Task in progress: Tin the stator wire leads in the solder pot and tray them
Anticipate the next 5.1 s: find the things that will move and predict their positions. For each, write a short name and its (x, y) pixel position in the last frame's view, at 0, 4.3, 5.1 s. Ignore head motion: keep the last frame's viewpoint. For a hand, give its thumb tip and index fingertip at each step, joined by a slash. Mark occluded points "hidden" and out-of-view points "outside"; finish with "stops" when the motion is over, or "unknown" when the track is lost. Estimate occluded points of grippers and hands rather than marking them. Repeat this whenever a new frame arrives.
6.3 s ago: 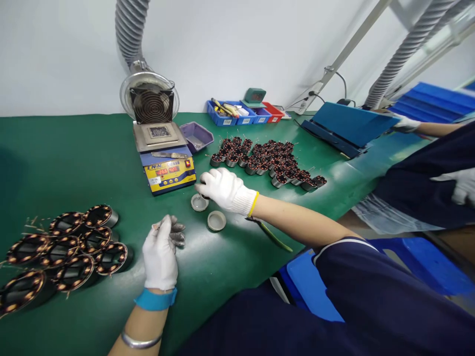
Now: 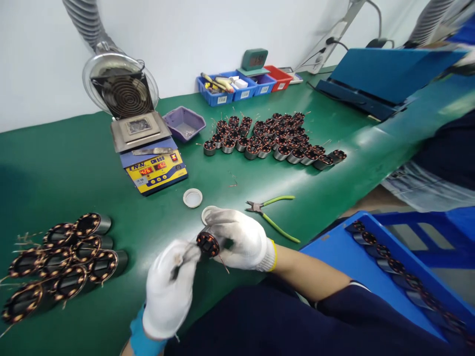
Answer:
copper-wound stator: hidden (292, 151) (192, 249)
left hand: (193, 251)/(194, 258) (188, 224)/(179, 213) (191, 248)/(206, 249)
right hand: (211, 246)/(206, 233) (290, 167)/(294, 142) (210, 247)/(207, 238)

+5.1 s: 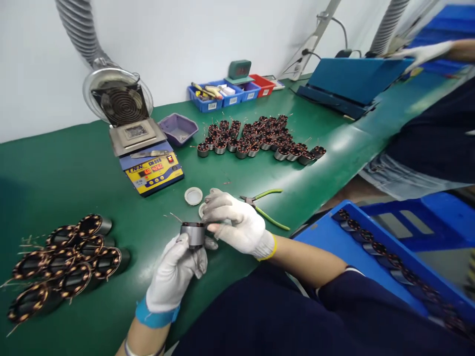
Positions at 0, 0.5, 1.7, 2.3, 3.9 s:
copper-wound stator: (193, 234) (190, 253) (211, 226) (208, 187) (113, 108)
right hand: (208, 229)/(205, 223) (192, 252)/(194, 253) (216, 232)/(200, 213) (212, 196)/(203, 180) (122, 111)/(118, 111)

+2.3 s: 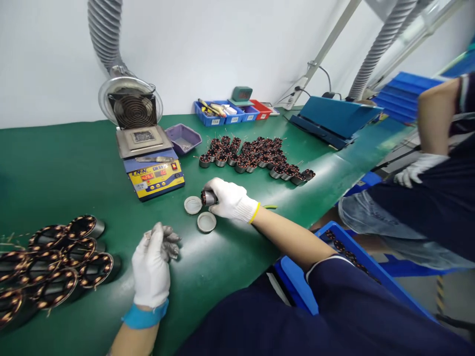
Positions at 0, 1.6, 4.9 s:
copper-wound stator: (209, 197) (127, 111) hidden
left hand: (161, 221)/(166, 229) (188, 226)/(186, 219) (161, 222)/(190, 240)
right hand: (212, 206)/(205, 189) (137, 115)/(132, 115) (201, 230)/(197, 213)

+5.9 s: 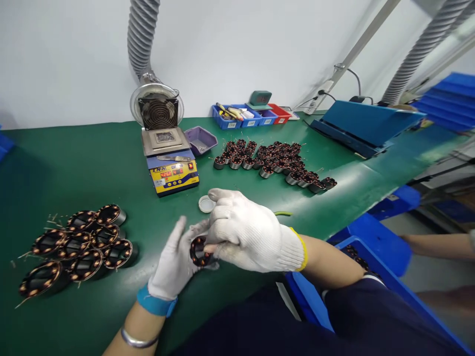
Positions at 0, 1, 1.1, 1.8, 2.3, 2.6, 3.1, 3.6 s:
copper-wound stator: (202, 250) (231, 250) (228, 254) (231, 212) (222, 198) (218, 194) (182, 119) (164, 110)
left hand: (185, 218)/(194, 232) (183, 227)/(180, 241) (201, 236)/(196, 242) (159, 214)/(165, 234) (174, 212)/(183, 220) (176, 211)/(184, 219) (185, 212)/(188, 214) (195, 212)/(194, 214)
right hand: (199, 248)/(212, 246) (234, 264)/(226, 234) (233, 267)/(224, 239) (230, 222)/(225, 199) (220, 207)/(215, 190) (218, 200)/(209, 192) (183, 125)/(173, 116) (163, 116)/(161, 106)

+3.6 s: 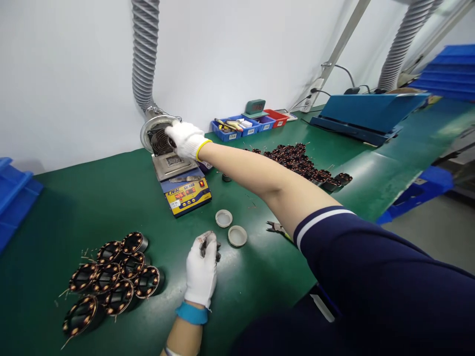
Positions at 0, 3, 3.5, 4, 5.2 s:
copper-wound stator: hidden hidden hidden (208, 299) (239, 266)

